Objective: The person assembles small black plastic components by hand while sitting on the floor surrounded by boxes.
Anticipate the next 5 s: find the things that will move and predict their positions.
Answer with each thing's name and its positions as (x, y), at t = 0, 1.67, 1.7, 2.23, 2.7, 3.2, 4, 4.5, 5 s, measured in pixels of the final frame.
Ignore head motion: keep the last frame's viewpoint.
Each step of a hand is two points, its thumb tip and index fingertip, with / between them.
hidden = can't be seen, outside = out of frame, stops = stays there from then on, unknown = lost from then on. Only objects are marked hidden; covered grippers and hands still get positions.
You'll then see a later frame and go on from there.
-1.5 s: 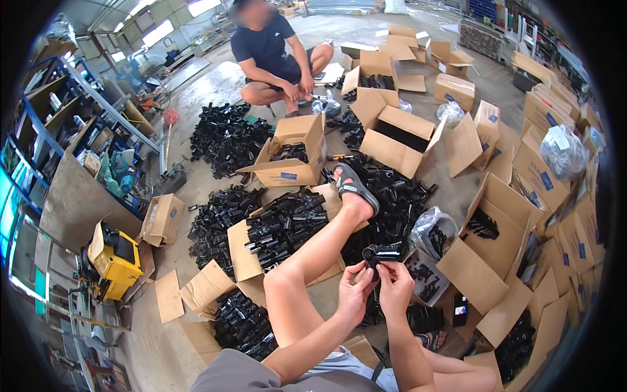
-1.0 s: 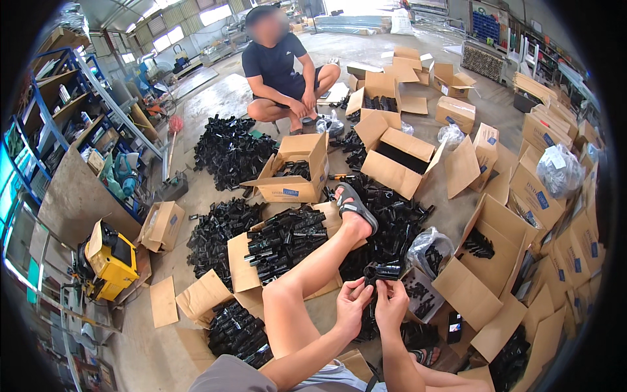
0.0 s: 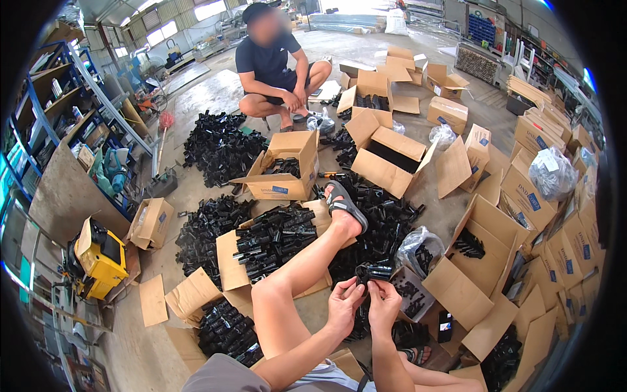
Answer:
black pipe joint clamp: (373, 272) (368, 282) (368, 282) (371, 283) (373, 283) (375, 283) (387, 283) stops
left hand: (360, 288)/(356, 280) (357, 291)/(359, 287) (357, 291)/(359, 287) (359, 297)/(355, 288) (360, 299)/(355, 288) (362, 297)/(357, 288) (371, 293)/(366, 283) stops
right hand: (371, 283)/(373, 281) (388, 292)/(389, 286) (388, 292)/(388, 286) (374, 292)/(378, 288) (371, 292)/(383, 285) (371, 292)/(375, 289) (382, 287)/(383, 285) stops

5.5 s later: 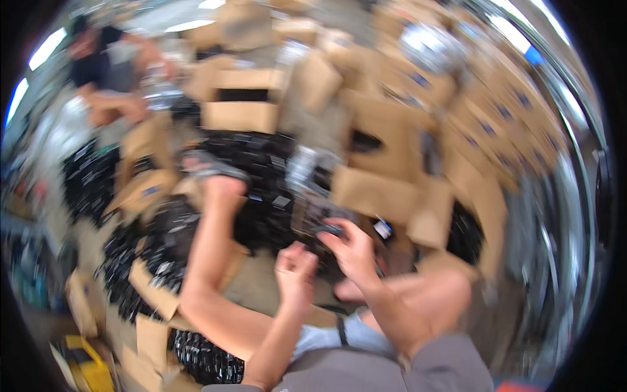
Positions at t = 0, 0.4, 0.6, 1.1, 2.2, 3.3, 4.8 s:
black pipe joint clamp: (328, 230) (482, 231) hidden hidden hidden hidden hidden
black pipe joint clamp: hidden hidden hidden hidden (304, 284) (304, 270) (274, 254)
black clamp half: hidden hidden hidden hidden (341, 258) (309, 255) (301, 261)
left hand: (315, 257)/(304, 246) (342, 263)/(339, 253) (310, 259)/(310, 254) (296, 261)/(288, 255) (302, 280)/(305, 277) (305, 276)/(303, 261) (280, 260)/(270, 239)
right hand: (328, 236)/(330, 224) (478, 226)/(487, 224) (498, 215)/(502, 218) (397, 243)/(395, 250) (339, 264)/(350, 260) (310, 258)/(311, 249) (307, 260)/(306, 250)

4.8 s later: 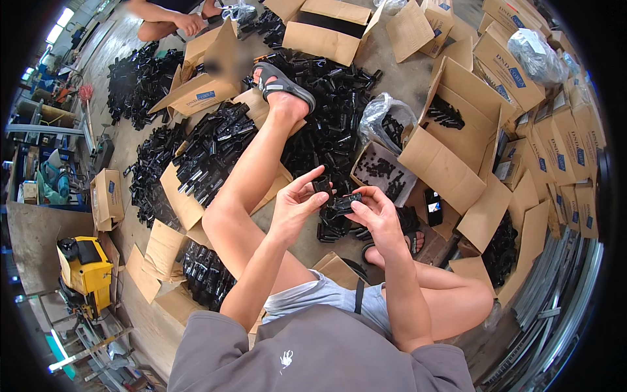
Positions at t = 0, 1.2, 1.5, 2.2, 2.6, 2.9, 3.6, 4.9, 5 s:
black pipe joint clamp: (321, 186) (324, 175) (324, 178) (307, 167) (303, 174) (314, 164) (314, 175) (337, 192) (333, 192)
small black bolt: hidden hidden hidden (388, 121) (365, 143) (331, 175) hidden hidden hidden
left hand: (326, 194)/(321, 169) (323, 181)/(324, 158) (323, 176)/(323, 154) (299, 159)/(301, 148) (284, 163)/(289, 152) (288, 169)/(299, 156) (297, 180)/(277, 151) (325, 207)/(311, 167) (311, 189)/(313, 175)
right hand: (354, 203)/(356, 192) (385, 137)/(388, 134) (383, 138)/(388, 135) (392, 128)/(395, 119) (342, 153)/(344, 143) (336, 181)/(340, 169) (335, 186)/(338, 178) (345, 186)/(336, 189) (339, 188)/(332, 192)

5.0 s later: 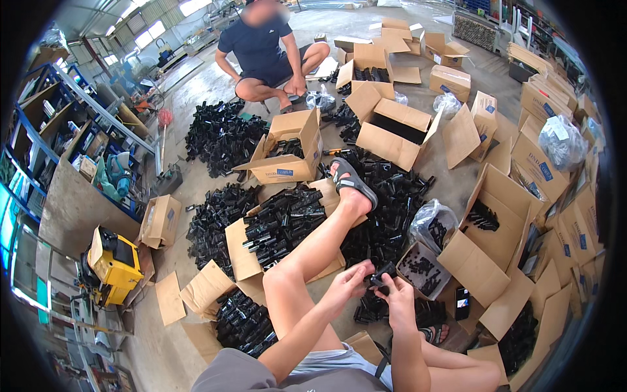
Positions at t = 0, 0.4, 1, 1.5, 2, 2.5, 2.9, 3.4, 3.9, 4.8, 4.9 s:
black pipe joint clamp: (382, 277) (376, 279) (371, 287) (375, 287) (378, 279) (390, 257) (389, 259) (384, 263) (388, 263) stops
left hand: (366, 272)/(369, 262) (363, 280)/(371, 278) (361, 285)/(371, 281) (365, 284)/(372, 279) (368, 273)/(370, 266) (383, 264)/(379, 252) (380, 270)/(375, 255) (378, 271)/(374, 257) (381, 274)/(376, 260) stops
right hand: (387, 275)/(381, 277) (375, 280)/(377, 282) (421, 280)/(424, 277) (412, 286)/(417, 281) (422, 264)/(423, 260) (401, 267)/(405, 262) (396, 269)/(399, 263) (392, 270)/(394, 266) (395, 271)/(399, 268) stops

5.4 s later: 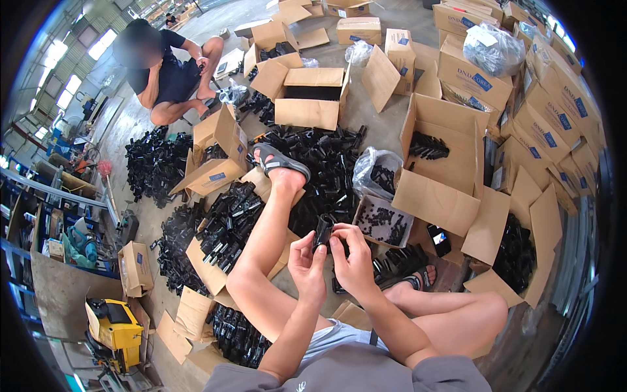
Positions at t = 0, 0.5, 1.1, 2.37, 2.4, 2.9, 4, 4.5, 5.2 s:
black pipe joint clamp: (324, 233) (328, 242) (323, 242) (316, 224) (317, 224) (324, 228) (339, 243) (331, 258) (333, 256)
small black bolt: hidden hidden hidden (340, 216) (328, 221) (341, 230) hidden hidden hidden
left hand: (321, 246)/(311, 235) (317, 246)/(311, 232) (322, 245)/(318, 230) (300, 226)/(305, 218) (300, 227)/(305, 218) (304, 233)/(300, 219) (314, 243)/(316, 231) (322, 256)/(328, 250) (322, 253)/(326, 247)
right hand: (334, 239)/(336, 234) (333, 249)/(337, 237) (339, 235)/(340, 233) (342, 214)/(344, 209) (339, 218)/(341, 212) (344, 232)/(348, 227) (342, 240)/(337, 242) (386, 223)/(387, 219) (388, 217)/(387, 215)

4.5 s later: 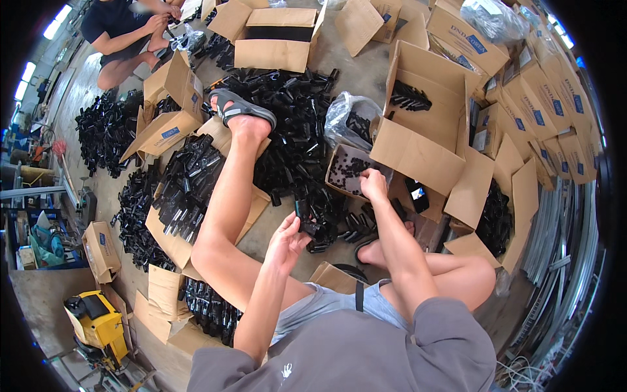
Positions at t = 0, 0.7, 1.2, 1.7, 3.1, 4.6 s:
black pipe joint clamp: (306, 220) (307, 217) (310, 202) (313, 206) (319, 202) (340, 196)
left hand: (296, 218)/(302, 210) (295, 215)/(299, 207) (307, 211)/(300, 198) (310, 218)/(301, 202) (318, 214)/(308, 196) (333, 211)/(325, 192)
right hand: (362, 177)/(362, 172) (363, 170)/(362, 167) (320, 208)/(323, 200) (321, 215)/(324, 209) (330, 207)/(334, 202) (352, 202)/(354, 192)

